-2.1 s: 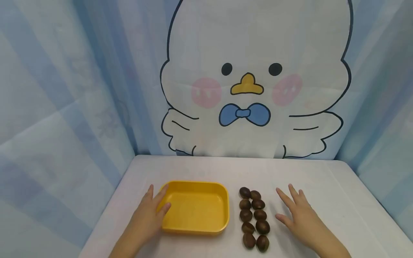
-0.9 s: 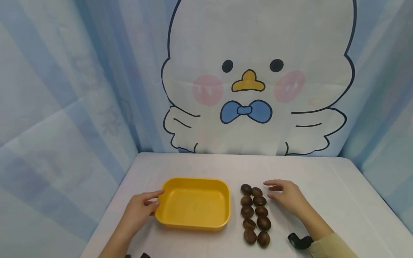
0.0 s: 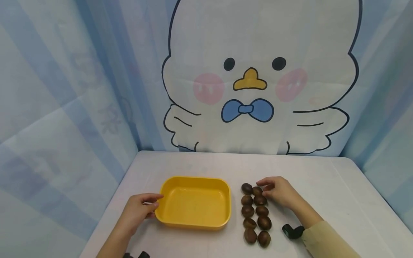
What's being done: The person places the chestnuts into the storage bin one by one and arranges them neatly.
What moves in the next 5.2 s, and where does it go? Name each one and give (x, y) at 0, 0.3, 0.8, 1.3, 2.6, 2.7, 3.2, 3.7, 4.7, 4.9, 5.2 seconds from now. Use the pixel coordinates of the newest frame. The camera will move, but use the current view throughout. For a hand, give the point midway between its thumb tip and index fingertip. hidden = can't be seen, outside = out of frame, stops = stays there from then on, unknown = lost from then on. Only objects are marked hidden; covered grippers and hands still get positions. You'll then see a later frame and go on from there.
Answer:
brown chestnut: (257, 191) (257, 191) (257, 191) (257, 190) (261, 190) (262, 190) (263, 188) (258, 186) (237, 179) (231, 179) (223, 179)
right hand: (261, 189) (259, 189) (259, 190) (258, 189) (261, 189) (261, 189) (262, 187) (257, 185) (236, 178) (231, 178) (223, 178)

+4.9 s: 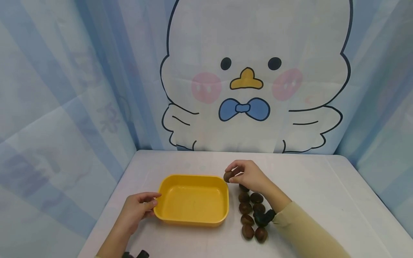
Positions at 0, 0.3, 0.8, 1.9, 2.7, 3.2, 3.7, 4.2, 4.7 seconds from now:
brown chestnut: (228, 176) (221, 176) (208, 176) (198, 172) (181, 178) (176, 187) (176, 193) stops
right hand: (228, 175) (221, 176) (208, 175) (198, 171) (181, 178) (177, 186) (176, 193) stops

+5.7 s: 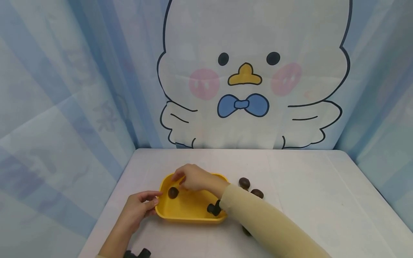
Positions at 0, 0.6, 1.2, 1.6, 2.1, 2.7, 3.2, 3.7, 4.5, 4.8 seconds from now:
right hand: (178, 185) (187, 180) (200, 176) (210, 176) (223, 174) (237, 171) (245, 172) (246, 174) (243, 178) (242, 179)

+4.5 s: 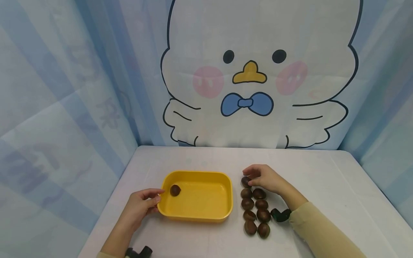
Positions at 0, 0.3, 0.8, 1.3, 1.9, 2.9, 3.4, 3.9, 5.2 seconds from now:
brown chestnut: (247, 182) (247, 182) (247, 182) (249, 181) (249, 178) (248, 174) (241, 172) (231, 170) (205, 170)
right hand: (246, 177) (245, 179) (247, 181) (248, 181) (248, 178) (247, 175) (240, 172) (231, 170) (206, 170)

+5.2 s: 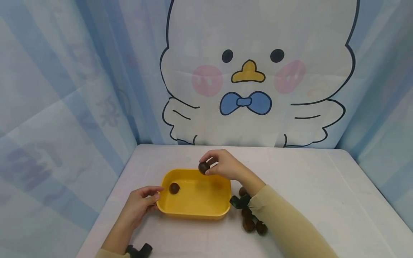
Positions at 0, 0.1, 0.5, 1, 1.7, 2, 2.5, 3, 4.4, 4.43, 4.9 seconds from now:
brown chestnut: (204, 168) (202, 168) (192, 172) (185, 177) (184, 185) (183, 188) stops
right hand: (204, 168) (202, 168) (193, 173) (186, 178) (184, 186) (183, 189) (185, 189) (185, 188) (192, 177) (193, 177) (199, 175)

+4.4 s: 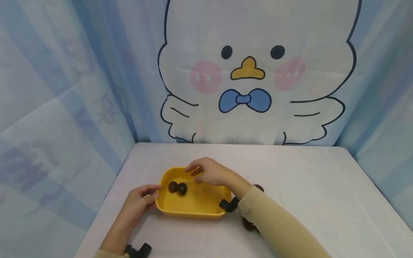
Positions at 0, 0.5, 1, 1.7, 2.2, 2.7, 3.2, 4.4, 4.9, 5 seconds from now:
right hand: (192, 176) (198, 173) (207, 173) (228, 170) (242, 172) (251, 175) (257, 182) (255, 188) stops

